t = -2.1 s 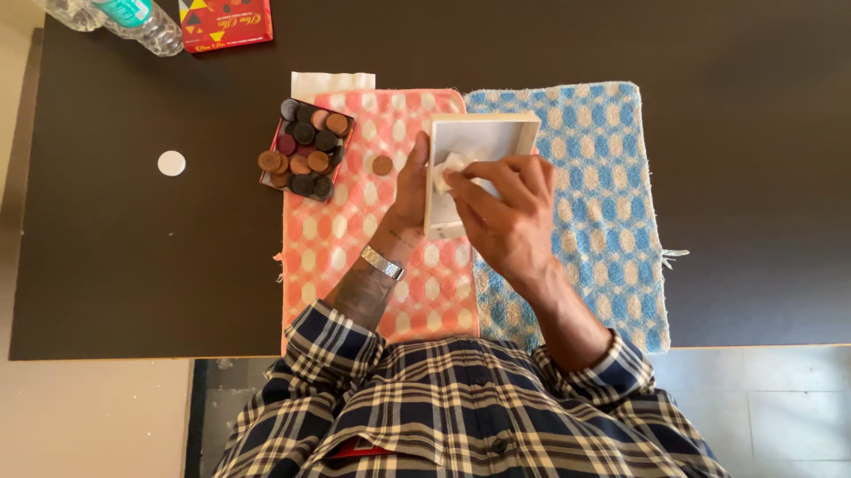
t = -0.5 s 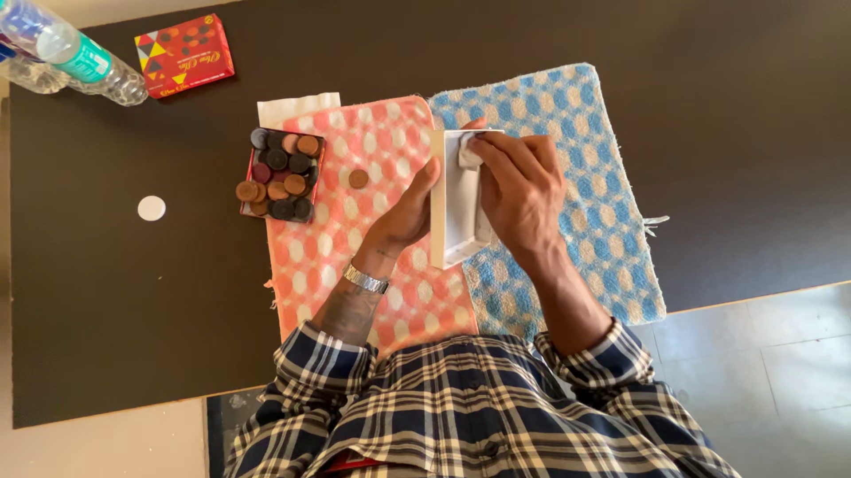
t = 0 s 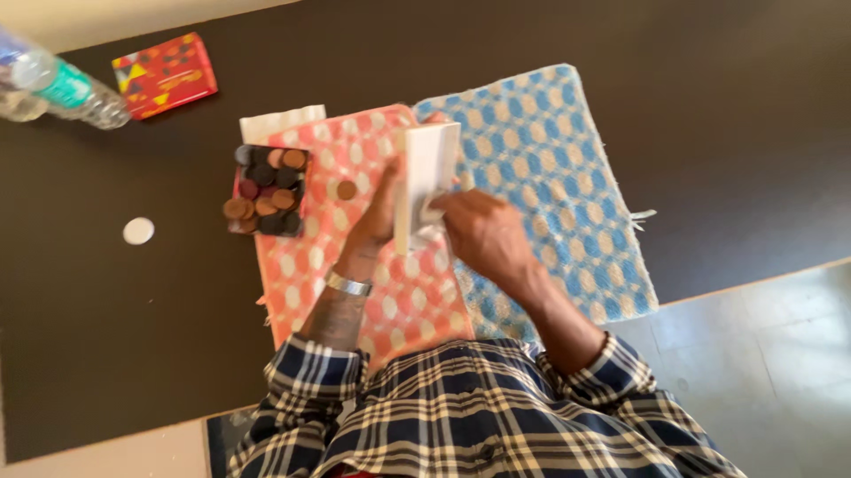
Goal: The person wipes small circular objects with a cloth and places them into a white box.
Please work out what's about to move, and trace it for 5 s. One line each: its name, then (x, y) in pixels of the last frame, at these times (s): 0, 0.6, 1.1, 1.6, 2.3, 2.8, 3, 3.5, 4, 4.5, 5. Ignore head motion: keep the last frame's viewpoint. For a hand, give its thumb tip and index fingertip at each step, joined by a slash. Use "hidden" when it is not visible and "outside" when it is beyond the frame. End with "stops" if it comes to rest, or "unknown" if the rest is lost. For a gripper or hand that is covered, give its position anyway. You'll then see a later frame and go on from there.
shallow white box: (427, 186) (439, 157) (486, 173) (475, 176) (445, 183) (453, 194) (438, 199) (432, 195) (424, 193) (414, 191) (420, 182)
crumpled white tissue: (432, 211) (460, 205) (503, 219) (476, 206) (422, 185) (426, 172) (434, 165) (406, 177) (412, 158) (422, 150) (391, 169)
left hand: (392, 153)/(437, 122) (411, 117)/(473, 101) (450, 139)/(503, 127) (438, 143)/(497, 129) (397, 147)/(458, 135) (399, 173)/(457, 143) (386, 177)/(439, 139) (377, 173)/(433, 139) (367, 164)/(427, 130) (355, 163)/(414, 129) (361, 153)/(418, 128)
right hand: (448, 210)/(437, 207) (483, 216)/(469, 200) (513, 231)/(506, 215) (483, 216)/(477, 198) (440, 218)/(424, 198) (434, 181)/(420, 168) (451, 168)/(437, 153) (423, 184)/(411, 163) (415, 178)/(417, 155) (433, 159)/(431, 143) (402, 184)/(383, 165)

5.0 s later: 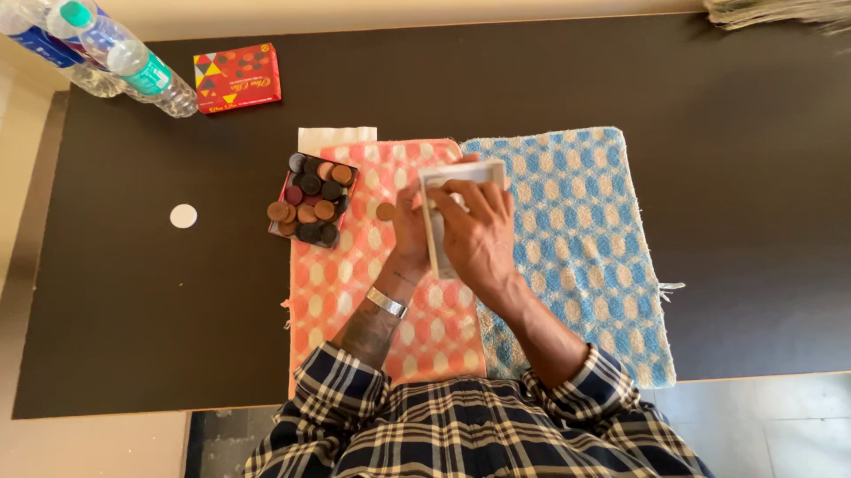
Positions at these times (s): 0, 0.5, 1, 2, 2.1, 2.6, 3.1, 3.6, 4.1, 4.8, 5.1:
shallow white box: (464, 216) (445, 209) (458, 231) (451, 217) (454, 222) (453, 253) (462, 262) (471, 258) (463, 232) (451, 231) (453, 252)
crumpled white tissue: (440, 200) (427, 224) (467, 191) (444, 264) (466, 258) (496, 235) (501, 232) (501, 242) (523, 225) (480, 250) (500, 201)
left hand: (412, 182)/(469, 166) (396, 174)/(452, 155) (415, 192)/(464, 171) (406, 196)/(445, 165) (413, 196)/(449, 168) (428, 231)/(467, 188) (428, 225)/(478, 198) (469, 269)/(490, 201) (489, 231)/(434, 154) (432, 194)/(448, 192) (442, 209)/(459, 213)
right hand: (448, 216)/(434, 196) (432, 237)/(421, 229) (474, 186)/(475, 177) (456, 275)/(447, 254) (478, 265)/(465, 243) (510, 237)/(499, 224) (495, 224)/(496, 215) (486, 231)/(485, 221) (534, 230)/(535, 217) (486, 251)/(482, 244) (506, 211)/(502, 206)

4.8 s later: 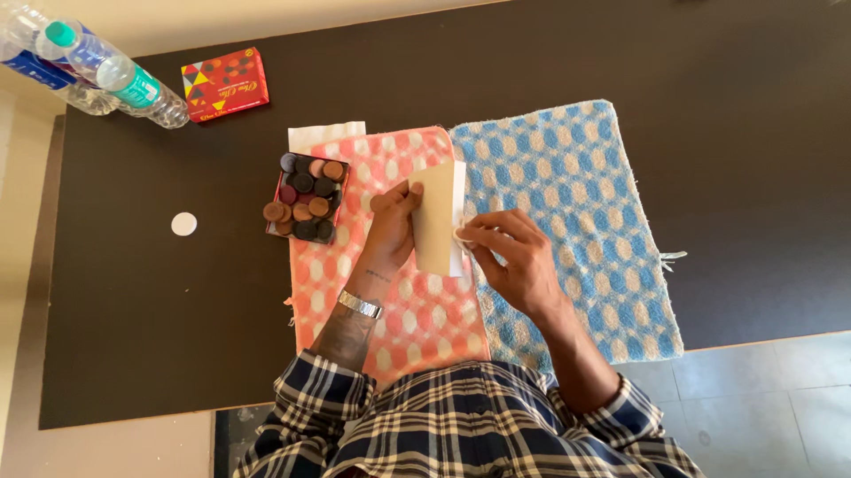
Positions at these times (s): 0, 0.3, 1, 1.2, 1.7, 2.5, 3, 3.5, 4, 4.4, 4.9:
shallow white box: (439, 219) (442, 241) (451, 200) (468, 210) (466, 184) (434, 172) (449, 179) (443, 174) (440, 197) (446, 189) (449, 196)
crumpled white tissue: (464, 236) (481, 185) (475, 214) (489, 185) (438, 200) (451, 226) (469, 216) (492, 185) (480, 188) (499, 179) (489, 187)
left hand: (416, 183)/(434, 180) (428, 198)/(446, 200) (435, 199)/(433, 186) (456, 215)/(453, 187) (428, 193)/(436, 179) (385, 172)/(397, 158) (394, 187)/(404, 186) (411, 186)/(419, 179) (457, 210)/(445, 188) (444, 204)/(437, 188) (448, 209)/(446, 191)
right hand: (471, 237)/(466, 230) (488, 195)/(483, 190) (480, 207)/(474, 200) (485, 192)/(486, 182) (462, 208)/(457, 202) (467, 233)/(456, 228) (477, 212)/(475, 211) (493, 189)/(494, 183) (485, 188)/(480, 180) (502, 179)/(499, 169) (489, 189)/(488, 181)

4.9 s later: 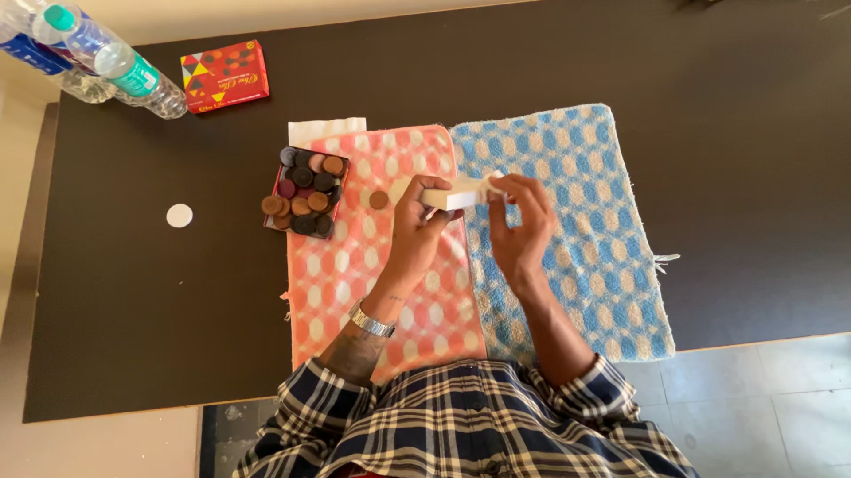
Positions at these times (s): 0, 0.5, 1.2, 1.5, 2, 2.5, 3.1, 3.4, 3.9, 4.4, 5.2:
shallow white box: (452, 194) (453, 204) (467, 198) (475, 197) (468, 226) (469, 232) (455, 217) (492, 215) (570, 142) stops
crumpled white tissue: (492, 185) (470, 210) (499, 180) (448, 215) (469, 198) (468, 201) (496, 201) (525, 213) (598, 145) (601, 143) (552, 180)
brown carrom coin: (379, 200) (379, 200) (379, 200) (379, 200) (379, 200) (379, 200) (379, 200) (379, 200) (379, 200) (368, 200) (539, 170)
left hand: (451, 207)/(449, 188) (456, 202)/(454, 177) (443, 209)/(455, 192) (454, 211)/(464, 196) (457, 206)/(458, 186) (440, 189)/(456, 193) (409, 180)/(427, 194) (442, 191)/(462, 183) (391, 208)/(377, 194) (375, 214)/(355, 188) (478, 217)/(465, 178)
right hand: (492, 186)/(491, 179) (465, 212)/(471, 201) (511, 179)/(504, 171) (460, 220)/(458, 208) (473, 203)/(478, 199) (468, 207)/(472, 198) (501, 202)/(505, 192) (528, 205)/(525, 197) (605, 143)/(603, 129) (604, 138)/(608, 126) (550, 173)/(541, 167)

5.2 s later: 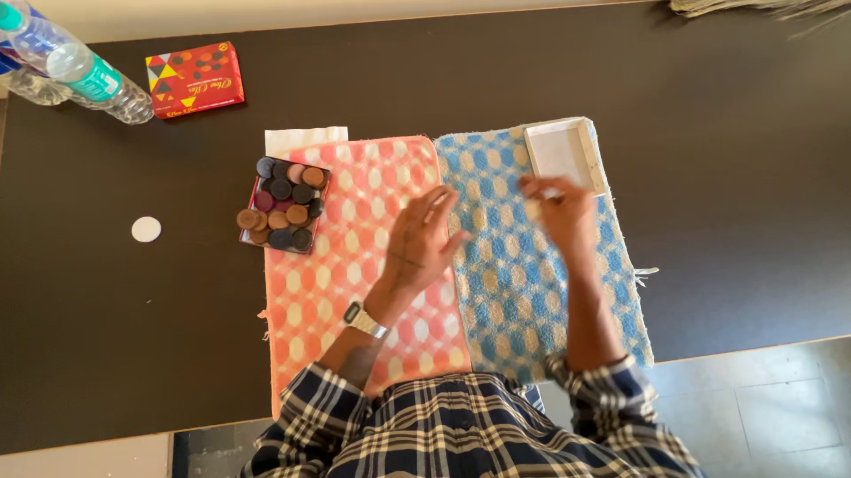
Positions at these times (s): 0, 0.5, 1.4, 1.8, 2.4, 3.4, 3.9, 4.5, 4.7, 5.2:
crumpled white tissue: (540, 194) (550, 175) (570, 139) (498, 196) (488, 191) (487, 194) (463, 198) (453, 204) (442, 211) (449, 203)
brown carrom coin: (528, 185) (569, 134) (566, 128) (578, 130) stops
brown carrom coin: (314, 175) (314, 175) (314, 175) (314, 175) (314, 175) (315, 173) (441, 201) (443, 206) (437, 213) (438, 215)
left hand: (467, 231)/(454, 193) (407, 229)/(399, 221) (306, 198)/(285, 187) (304, 195)/(289, 184) (300, 188)/(292, 168) (317, 174)/(302, 172) (434, 207)/(442, 188) (436, 213)/(445, 194) (440, 213)/(448, 195) (445, 216)/(449, 196)
right hand: (538, 187)/(529, 180) (576, 131)/(577, 126) (579, 122)/(573, 124) (502, 188)/(497, 176) (492, 194)/(492, 178) (492, 196)/(490, 180) (472, 200)/(469, 187) (457, 204)/(453, 196) (450, 213)/(444, 207) (452, 218)/(446, 212)

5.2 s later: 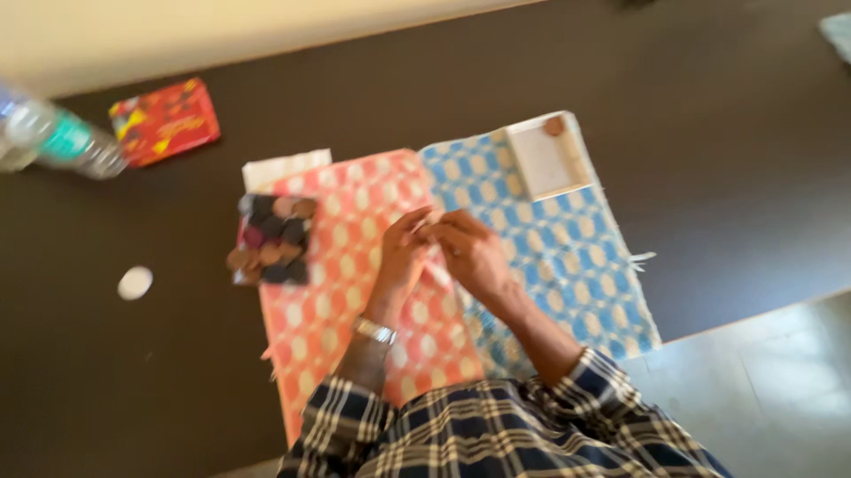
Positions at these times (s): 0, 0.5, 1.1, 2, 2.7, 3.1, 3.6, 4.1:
crumpled white tissue: (433, 220) (438, 223) (433, 222) (405, 207) (407, 224) (412, 233) (412, 235) (417, 224)
brown carrom coin: (423, 231) (424, 232) (422, 233) (397, 221) stops
left hand: (430, 231)/(431, 210) (428, 227)/(434, 210) (424, 230)/(429, 213) (400, 218)/(402, 200) (400, 220)/(401, 200) (401, 220)/(404, 202) stops
right hand: (437, 235)/(431, 229) (444, 229)/(436, 222) (438, 216)/(436, 211) (413, 210)/(410, 197) (410, 220)/(407, 211) (413, 227)/(409, 219) (410, 229)/(407, 222) (418, 219)/(414, 210)

